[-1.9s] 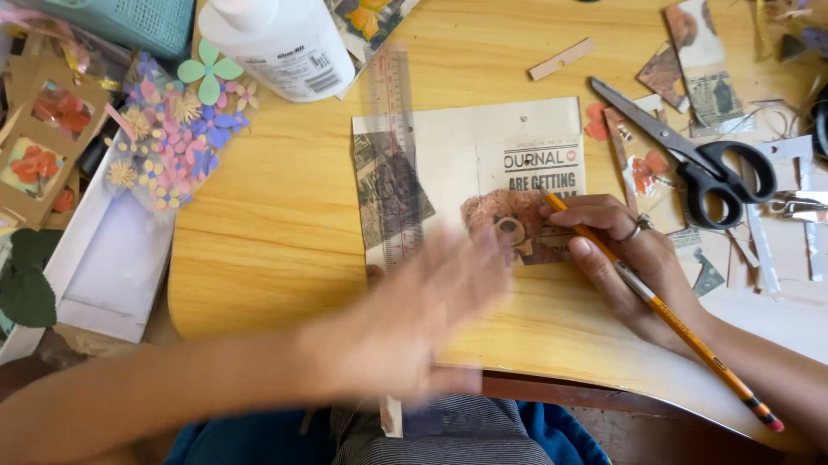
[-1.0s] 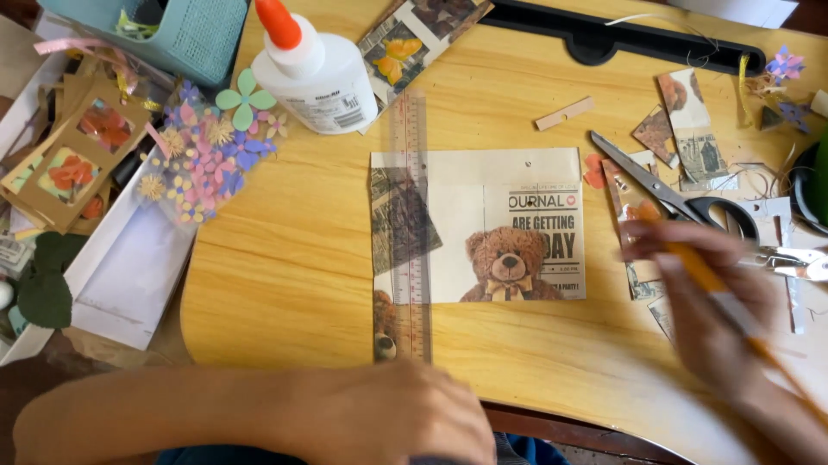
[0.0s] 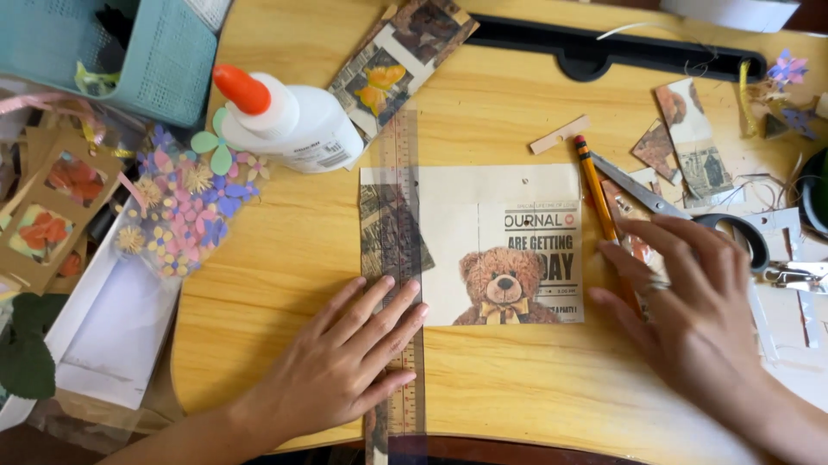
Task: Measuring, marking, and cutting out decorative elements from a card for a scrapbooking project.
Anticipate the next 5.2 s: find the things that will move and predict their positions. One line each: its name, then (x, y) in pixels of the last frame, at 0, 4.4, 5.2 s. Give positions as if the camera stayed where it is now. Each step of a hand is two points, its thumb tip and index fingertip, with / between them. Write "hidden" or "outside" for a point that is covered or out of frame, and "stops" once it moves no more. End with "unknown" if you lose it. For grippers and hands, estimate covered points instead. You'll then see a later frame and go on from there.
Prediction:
teddy bear printed card: (471, 244) (555, 74) (548, 160)
yellow pencil: (609, 232) (641, 309) (641, 309)
right hand: (592, 293)/(608, 242) (773, 80)/(804, 86) (751, 144)/(733, 103)

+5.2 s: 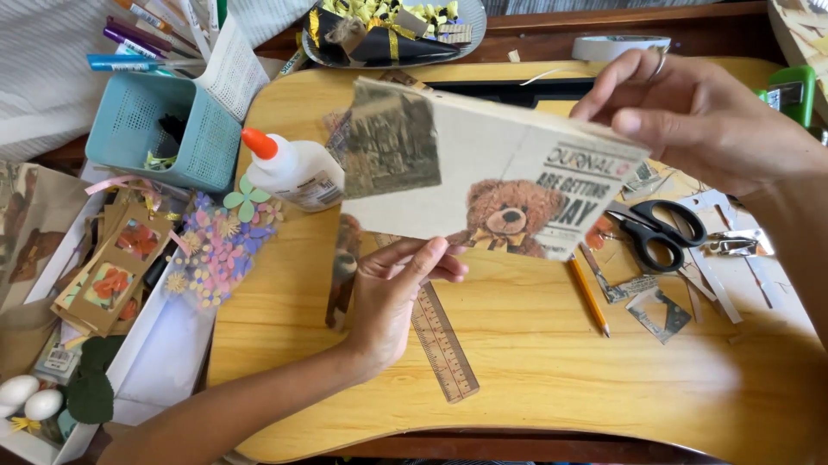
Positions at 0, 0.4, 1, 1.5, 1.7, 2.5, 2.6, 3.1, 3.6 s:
teddy bear printed card: (489, 171) (487, 128) (475, 181) (483, 193) (484, 193) (468, 218) (465, 220) (451, 215) (455, 217)
left hand: (440, 250)/(452, 248) (454, 263)/(459, 258) (430, 253)/(450, 279) (441, 267)/(455, 297) (441, 269)/(458, 299) (466, 441)/(477, 382) (450, 432)/(469, 394) (455, 412)/(474, 370) (437, 401)/(466, 374)
right hand: (614, 132)/(597, 108) (585, 107)/(616, 81) (563, 129)/(609, 88) (556, 126)/(597, 97) (557, 126)/(597, 96) (512, 161)/(518, 150) (509, 162)/(514, 151) (494, 152)/(504, 137) (569, 167)/(543, 169)

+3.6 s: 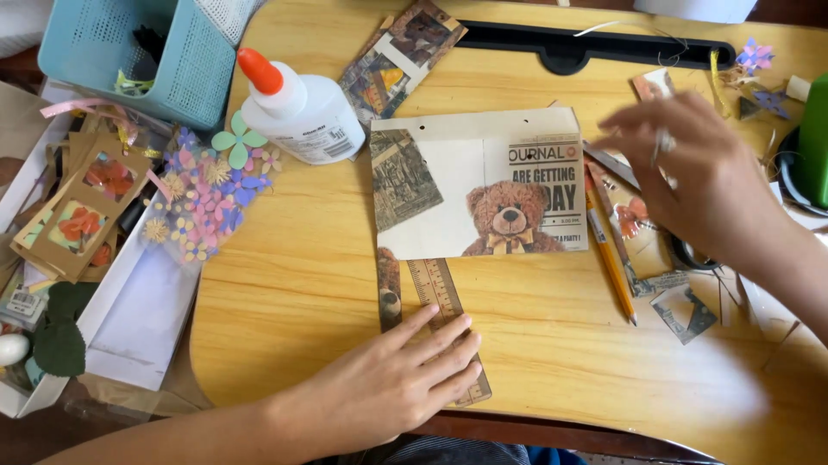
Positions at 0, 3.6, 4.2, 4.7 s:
clear plastic ruler: (431, 269) (433, 248) (472, 237) (474, 230)
yellow pencil: (607, 248) (633, 289) (580, 262) (572, 243)
left hand: (443, 394)/(475, 366) (477, 462)/(458, 456) (483, 286)/(451, 169) (488, 283)/(472, 164)
right hand: (625, 146)/(596, 146) (609, 291)/(609, 288) (562, 285)/(564, 268) (573, 282)/(560, 263)

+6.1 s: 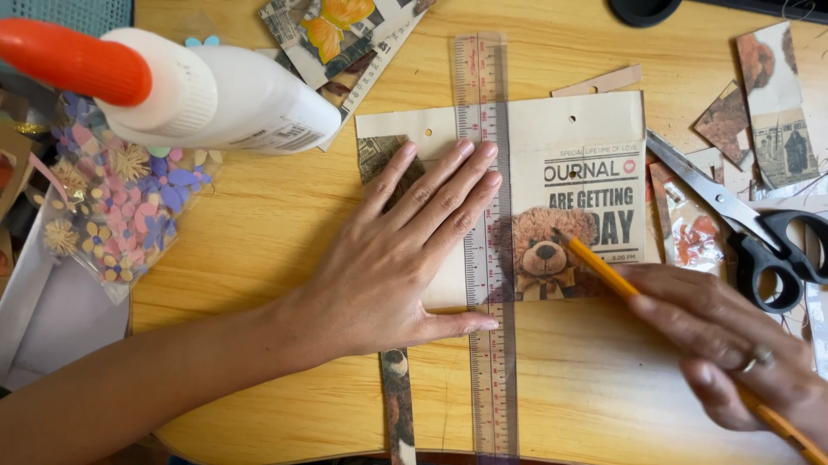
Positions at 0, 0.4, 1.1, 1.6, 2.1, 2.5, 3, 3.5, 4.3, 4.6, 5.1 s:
clear plastic ruler: (488, 254) (488, 254) (488, 254) (488, 254) (488, 254) (488, 254) (488, 254) (445, 273) (432, 277) stops
yellow pencil: (692, 336) (704, 228) (678, 209) (677, 250) (682, 306) (682, 335) (688, 334) outside (697, 408) (696, 404) (685, 384)
left hand: (503, 329)/(498, 173) (504, 331)/(496, 175) (506, 330)/(498, 174) (504, 327)/(499, 174) (502, 329)/(499, 176) (504, 330)/(497, 176) (504, 329)/(497, 174) (448, 339)/(460, 196) (435, 361)/(447, 260) (434, 366)/(442, 265) (435, 390)/(451, 293)
right hand: (701, 370)/(640, 300) (640, 186)/(674, 214) (591, 155)/(625, 190) (591, 208)/(623, 242) (595, 269)/(633, 307) (593, 298)/(635, 341) (594, 298)/(640, 342) (757, 319)/(765, 326) (708, 378)/(666, 347) (704, 377)/(665, 346) (694, 349)/(676, 322)

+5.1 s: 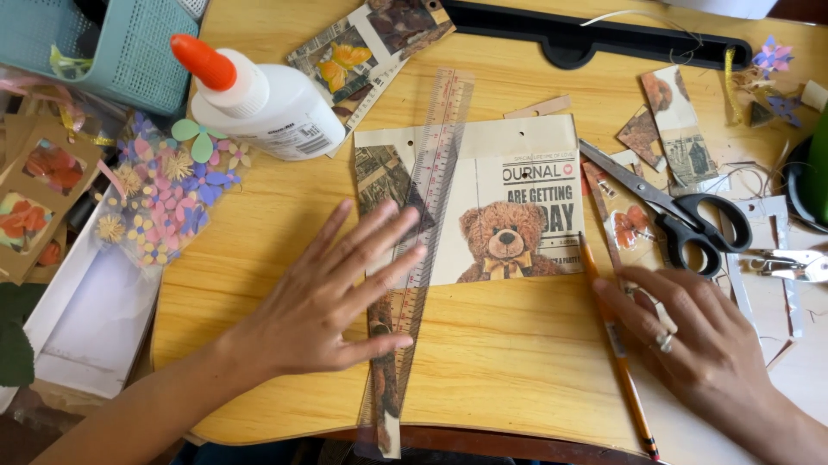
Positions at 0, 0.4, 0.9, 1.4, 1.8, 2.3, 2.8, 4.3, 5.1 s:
teddy bear printed card: (470, 201) (470, 201) (503, 162) (665, 33) (647, 39) (526, 3) outside (505, 48) outside
clear plastic ruler: (417, 261) (417, 261) (418, 249) (476, 239) (443, 256) stops
black-handled scissors: (666, 207) (666, 207) (666, 207) (666, 207) (666, 207) (666, 207) (673, 203) (585, 247) (581, 114)
left hand: (415, 345)/(424, 251) (423, 360)/(452, 268) (423, 358)/(451, 271) (439, 387)/(489, 312) (481, 342)/(490, 185) (511, 144)/(531, 140) (498, 139)/(510, 143) (516, 208)/(520, 189) (528, 44)/(532, 29)
right hand: (630, 312)/(606, 282) (603, 184)/(604, 133) (633, 101)/(697, 38) outside outside (711, 266)/(723, 218) (706, 252)/(713, 218) (550, 322)/(527, 261) (547, 192)/(527, 142)

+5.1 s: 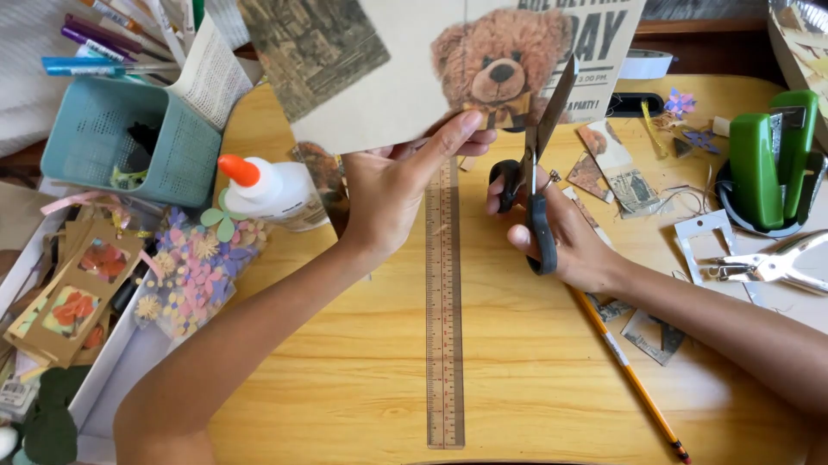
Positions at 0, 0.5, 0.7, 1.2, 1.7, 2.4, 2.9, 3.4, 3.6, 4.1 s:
teddy bear printed card: (440, 45) (432, 53) (429, 54) (429, 58) (428, 58) (424, 60) (422, 60) (455, 73) stops
left hand: (472, 127)/(475, 115) (461, 128)/(466, 117) (460, 131)/(463, 121) (461, 131)/(467, 125) (461, 131)/(463, 128) (459, 130)/(462, 130) (459, 131)/(461, 128) (476, 154)/(480, 145) stops
right hand: (513, 228)/(494, 192) (504, 227)/(490, 188) (503, 229)/(492, 192) (499, 229)/(493, 198) (499, 226)/(496, 201) (494, 218)/(501, 211) (494, 217)/(502, 206) (503, 219)/(504, 204) (502, 218)/(505, 205) (501, 215)/(509, 200)

